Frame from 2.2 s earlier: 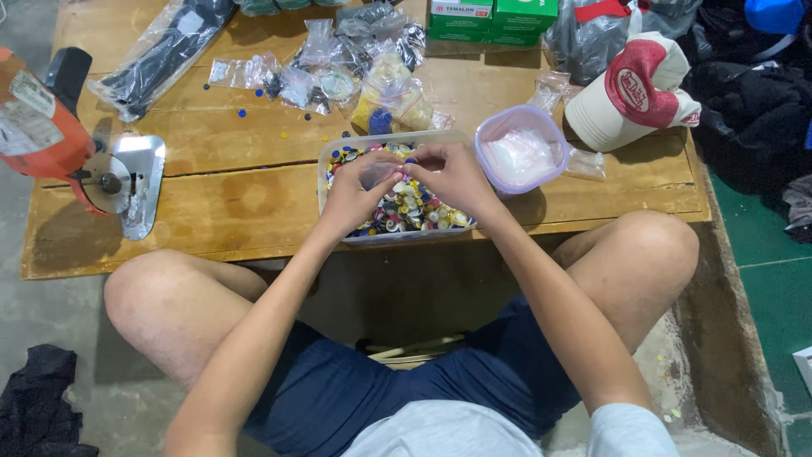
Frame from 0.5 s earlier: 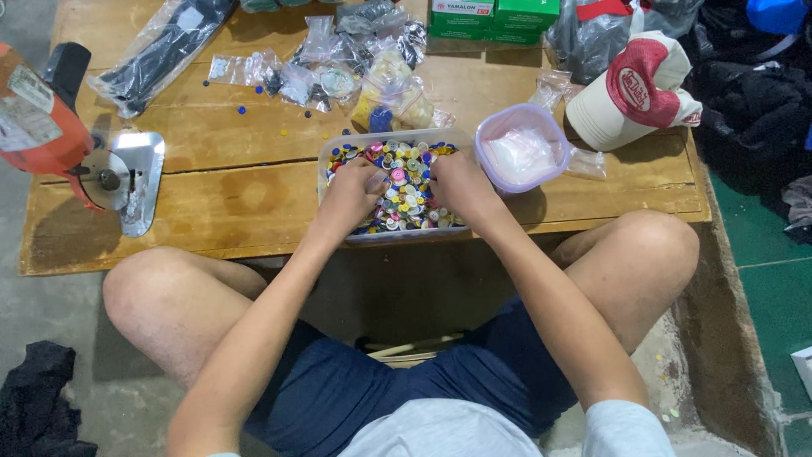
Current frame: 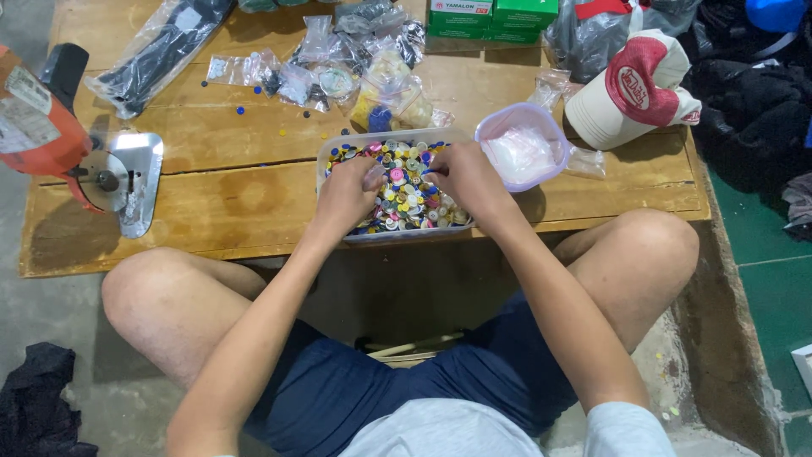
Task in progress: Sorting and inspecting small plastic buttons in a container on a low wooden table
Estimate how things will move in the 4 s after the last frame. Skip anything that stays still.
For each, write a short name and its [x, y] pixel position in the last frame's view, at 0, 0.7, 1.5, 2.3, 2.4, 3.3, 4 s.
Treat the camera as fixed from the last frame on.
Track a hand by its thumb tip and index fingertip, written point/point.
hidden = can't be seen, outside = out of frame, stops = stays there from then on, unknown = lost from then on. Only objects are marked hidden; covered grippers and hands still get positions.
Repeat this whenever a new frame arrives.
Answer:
small clear zip bag with blue buttons: [373, 179] [388, 202] [385, 193] [385, 191] [385, 192] [382, 175] [385, 179]
left hand: [380, 181]/[380, 177] [406, 204]/[399, 204] [391, 194]/[403, 172] [395, 193]/[403, 177] [396, 191]/[403, 176] [398, 174]/[399, 161] [402, 192]/[404, 164]
right hand: [433, 176]/[430, 169] [431, 192]/[434, 187] [432, 189]/[437, 197] [417, 184]/[422, 181] [420, 184]/[419, 179] [406, 156]/[404, 143] [401, 177]/[384, 161]

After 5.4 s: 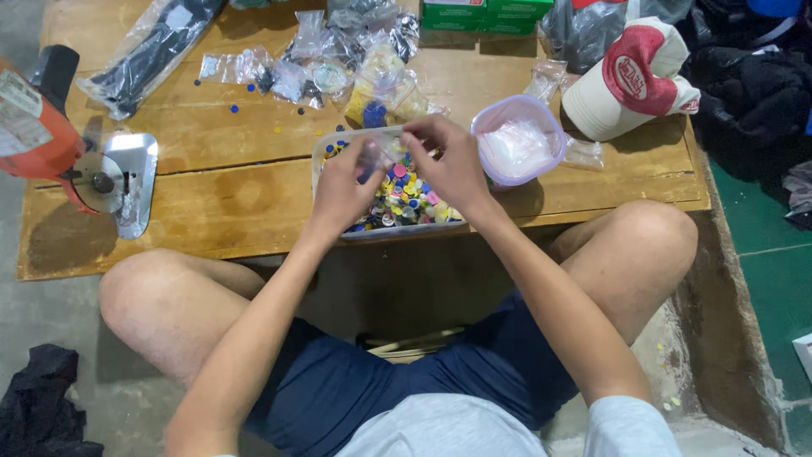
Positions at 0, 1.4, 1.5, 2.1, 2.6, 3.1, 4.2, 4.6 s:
small clear zip bag with blue buttons: [376, 154] [379, 178] [379, 178] [379, 175] [369, 163] [369, 163] [386, 179] [395, 173]
left hand: [390, 169]/[382, 143] [381, 186]/[384, 172] [379, 189]/[384, 176] [394, 181]/[392, 161] [385, 165]/[387, 151] [391, 171]/[385, 151] [389, 169]/[403, 170] [404, 175]/[406, 181]
right hand: [400, 137]/[400, 129] [413, 176]/[401, 165] [412, 178]/[402, 166] [399, 173]/[392, 160] [404, 156]/[400, 143] [395, 160]/[392, 154] [397, 161]/[404, 157] [403, 165]/[406, 163]

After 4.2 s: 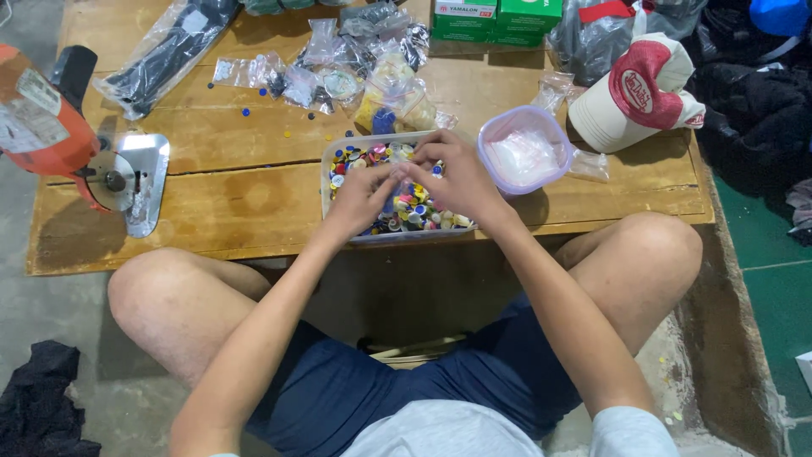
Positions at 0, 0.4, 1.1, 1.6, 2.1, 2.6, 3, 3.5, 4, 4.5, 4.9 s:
small clear zip bag with blue buttons: [395, 185] [404, 179] [437, 161] [430, 163] [412, 156] [382, 166] [374, 163] [387, 167] [395, 166] [397, 163] [369, 154]
left hand: [399, 175]/[412, 176] [413, 182]/[414, 188] [391, 240]/[420, 276] [117, 409]/[113, 443] [416, 139]/[401, 106] [383, 138]/[403, 146] [360, 134]/[382, 125] [402, 161]/[403, 147] [414, 180]/[405, 141] [411, 175]/[406, 141] [354, 133]/[381, 130]
right hand: [406, 168]/[413, 164] [413, 172]/[416, 170] [437, 155]/[445, 154] [429, 155]/[438, 155] [420, 155]/[420, 151] [426, 140]/[432, 148] [437, 198]/[438, 189] [429, 175]/[429, 169] [426, 166]/[421, 158] [417, 155]/[415, 149] [460, 184]/[457, 177]

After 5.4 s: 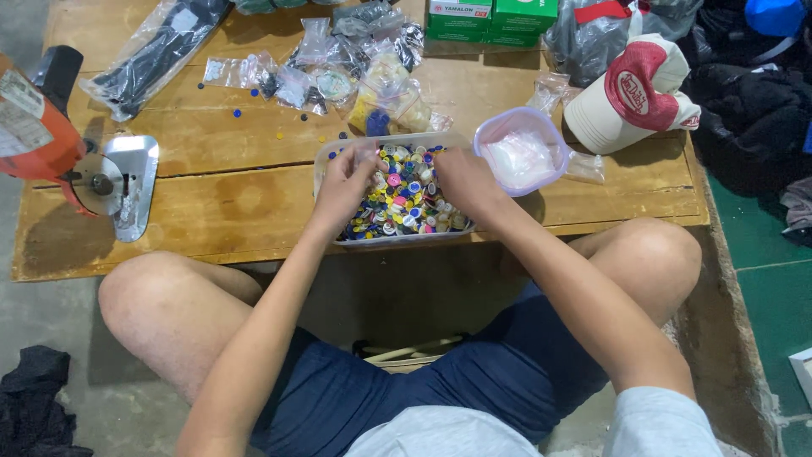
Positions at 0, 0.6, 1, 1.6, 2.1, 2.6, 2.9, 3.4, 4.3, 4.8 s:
small clear zip bag with blue buttons: [363, 160] [377, 171] [397, 193] [385, 182] [374, 169] [363, 167] [366, 168] [365, 168] [381, 186] [363, 176]
blue plastic button: hidden hidden hidden hidden [407, 170] [401, 170] [406, 170] [408, 160] [391, 176] hidden
left hand: [374, 158]/[385, 160] [398, 171]/[393, 160] [401, 200]/[407, 185] [399, 181]/[407, 173] [397, 164]/[402, 154] [387, 160]/[392, 152] [389, 162]/[395, 152] [388, 160]/[394, 151] [402, 196]/[397, 174] [380, 180]/[378, 174]
right hand: [447, 178]/[447, 179] [424, 185]/[424, 179] [418, 189]/[414, 189] [404, 181]/[408, 181] [404, 157]/[399, 160] [403, 159]/[395, 158] [402, 158]/[397, 158] [403, 153]/[403, 155] [401, 183]/[381, 169] [413, 196]/[395, 188]

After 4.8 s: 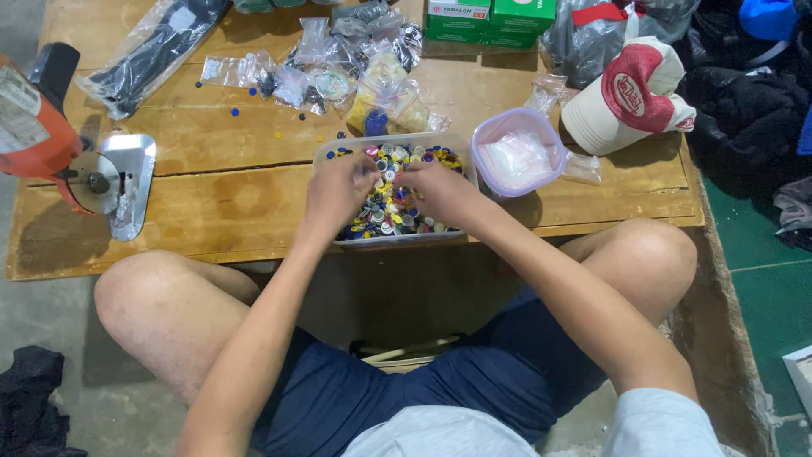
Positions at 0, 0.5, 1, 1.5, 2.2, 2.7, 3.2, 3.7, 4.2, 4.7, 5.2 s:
small clear zip bag with blue buttons: [362, 175] [382, 199] [367, 175] [366, 175] [365, 174] [374, 181] [376, 184] [377, 185] [383, 172] [383, 178] [381, 165]
blue plastic button: hidden [405, 183] [400, 171] [399, 166] [395, 164] [385, 160] hidden hidden hidden hidden hidden
left hand: [379, 179]/[377, 173] [389, 197]/[398, 188] [392, 169]/[398, 163] [395, 169]/[399, 161] [393, 163]/[397, 151] [404, 189]/[399, 147] [397, 192]/[403, 159] [391, 192]/[398, 164] [387, 182]/[398, 176] [382, 158]/[405, 161] [395, 159]/[405, 139]
right hand: [411, 195]/[393, 187] [410, 189]/[410, 186] [403, 179]/[399, 172] [403, 175]/[400, 160] [395, 167]/[393, 157] [388, 165]/[383, 157] [388, 187]/[381, 185] [383, 196]/[385, 189] [397, 165]/[393, 162] [402, 152]/[395, 141] [406, 155]/[399, 152]

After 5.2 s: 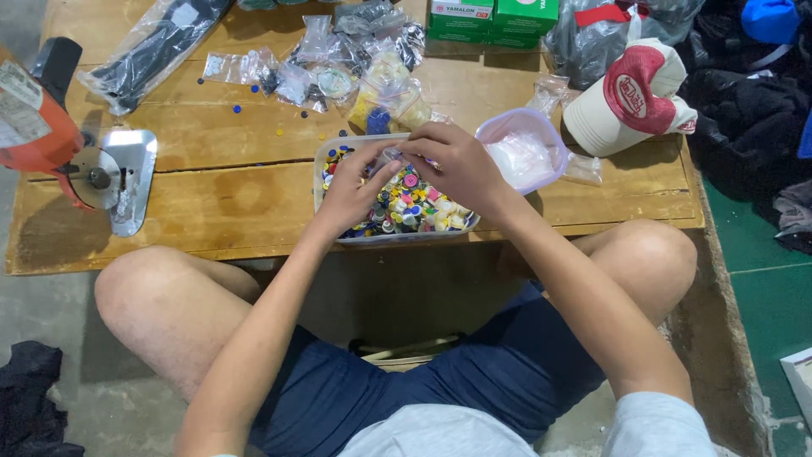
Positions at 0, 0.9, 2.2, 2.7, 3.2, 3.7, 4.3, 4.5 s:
small clear zip bag with blue buttons: [383, 164] [388, 174] [387, 167] [374, 153] [353, 171] [314, 133] [331, 144] [340, 153]
left hand: [397, 158]/[407, 138] [394, 155]/[410, 146] [398, 181]/[393, 146] [384, 162]/[375, 139] [368, 179]/[353, 184] [316, 113]/[337, 118] [333, 126]/[350, 140] [342, 133]/[356, 149]
right hand: [408, 154]/[401, 150] [400, 166]/[386, 157] [404, 166]/[399, 155] [408, 145]/[401, 119] [394, 210]/[387, 200] [346, 228]/[338, 194] [336, 220]/[349, 211] [358, 215]/[369, 210]

